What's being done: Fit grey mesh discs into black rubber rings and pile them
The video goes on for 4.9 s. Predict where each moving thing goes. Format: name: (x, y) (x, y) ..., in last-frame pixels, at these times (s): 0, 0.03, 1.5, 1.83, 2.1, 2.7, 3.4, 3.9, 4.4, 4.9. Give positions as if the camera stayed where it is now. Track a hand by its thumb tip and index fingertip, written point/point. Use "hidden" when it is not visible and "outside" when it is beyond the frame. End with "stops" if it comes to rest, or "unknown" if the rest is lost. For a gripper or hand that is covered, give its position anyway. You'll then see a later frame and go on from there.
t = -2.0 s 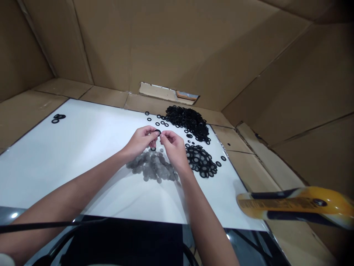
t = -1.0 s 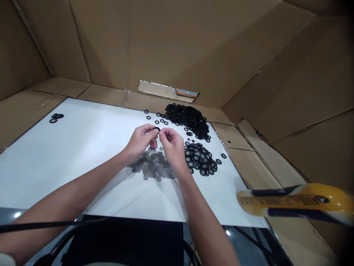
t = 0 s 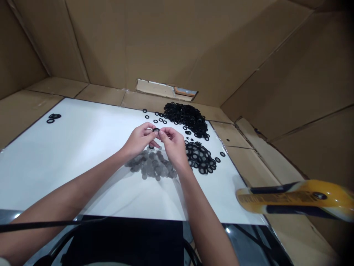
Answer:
left hand: (160, 133)/(156, 130) (160, 133)/(156, 130) (158, 132)/(156, 132) (160, 133)/(158, 135) (160, 132)/(157, 134) (160, 133)/(159, 136) (158, 135)/(157, 137) (159, 137)/(158, 139) (160, 137)/(159, 138) (160, 132)/(157, 129)

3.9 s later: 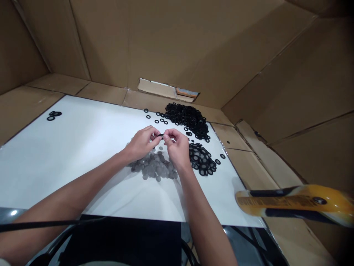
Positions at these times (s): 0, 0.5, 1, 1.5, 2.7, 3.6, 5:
black rubber ring: (161, 135) (162, 135) (163, 131) (169, 134) (165, 138) (163, 133) (166, 133)
left hand: (161, 137)/(159, 139) (162, 137)/(160, 138) (162, 132)/(159, 130) (160, 136)/(168, 137) (159, 138)/(160, 137) (163, 140)/(161, 130) (165, 129)/(165, 140)
right hand: (164, 135)/(164, 137) (164, 134)/(164, 136) (168, 131)/(168, 132) (177, 136)/(171, 138) (176, 140)/(170, 142) (171, 133)/(168, 133) (168, 132)/(166, 140)

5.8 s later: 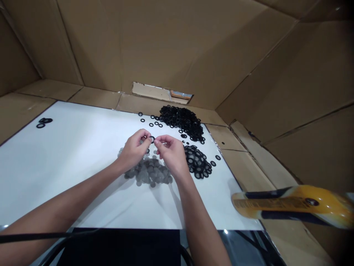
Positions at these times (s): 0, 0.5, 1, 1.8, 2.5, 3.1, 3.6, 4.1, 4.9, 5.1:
black rubber ring: hidden hidden hidden hidden hidden hidden hidden (184, 130) (141, 134) (141, 134)
left hand: (151, 138)/(150, 142) (157, 139)/(155, 142) (157, 139)/(154, 142) (157, 143)/(155, 146) (158, 142)/(156, 146) (156, 142)/(155, 143) (148, 136)/(149, 138) (144, 135)/(145, 138) (140, 133)/(140, 139) (140, 134)/(141, 139)
right hand: (154, 140)/(155, 142) (156, 138)/(156, 141) (155, 138)/(156, 141) (157, 139)/(158, 143) (158, 139)/(159, 142) (160, 139)/(161, 141) (198, 140)/(197, 140) (186, 132)/(183, 130) (148, 160)/(151, 154) (150, 161)/(150, 161)

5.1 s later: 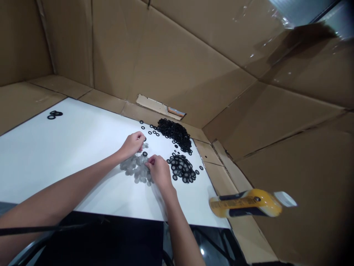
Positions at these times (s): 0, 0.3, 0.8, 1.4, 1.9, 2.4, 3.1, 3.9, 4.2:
black ring with mesh insert: (145, 154) (145, 154) (145, 154) (145, 155) (179, 157) hidden hidden hidden hidden
left hand: (144, 138)/(144, 142) (144, 137)/(144, 141) (143, 136)/(144, 140) (143, 135)/(143, 139) (143, 137)/(143, 141) (149, 137)/(146, 138) (154, 141)/(150, 140) stops
right hand: (147, 163)/(147, 163) (150, 161)/(149, 163) (150, 157)/(150, 154) (144, 156)/(144, 156) (180, 156)/(181, 157) (152, 137)/(153, 137) (149, 139)/(152, 140) (151, 140)/(152, 141) (152, 141)/(152, 142)

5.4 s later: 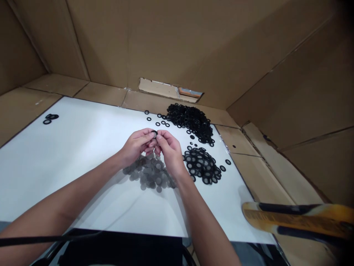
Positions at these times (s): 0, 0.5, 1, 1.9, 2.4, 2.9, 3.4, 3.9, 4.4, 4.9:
left hand: (158, 134)/(153, 140) (157, 133)/(155, 136) (157, 133)/(155, 136) (158, 137)/(155, 139) (157, 131)/(154, 132) (160, 135)/(154, 138) (161, 138)/(156, 140) (159, 133)/(154, 134) (159, 136)/(155, 140) (158, 134)/(155, 138)

